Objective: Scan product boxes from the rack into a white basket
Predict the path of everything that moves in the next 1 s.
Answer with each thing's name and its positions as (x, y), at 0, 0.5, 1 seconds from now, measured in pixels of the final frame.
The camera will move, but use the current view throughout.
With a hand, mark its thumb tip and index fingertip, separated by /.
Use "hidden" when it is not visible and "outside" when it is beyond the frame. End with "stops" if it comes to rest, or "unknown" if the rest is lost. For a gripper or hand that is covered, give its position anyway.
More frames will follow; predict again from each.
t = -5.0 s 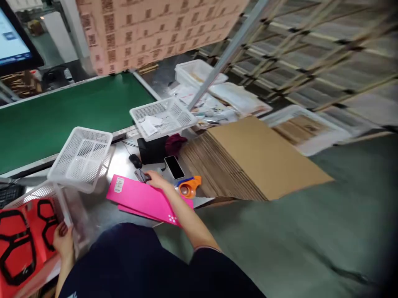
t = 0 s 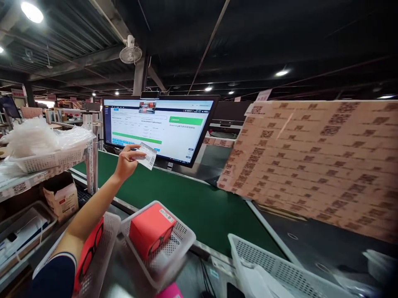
white perforated basket: (159, 242) (157, 231) (159, 234)
small red product box: (151, 229) (152, 217) (151, 222)
white paper label: (146, 155) (169, 235) hidden
left hand: (134, 161)/(146, 154) (153, 247)/(165, 249) (147, 273)/(153, 262)

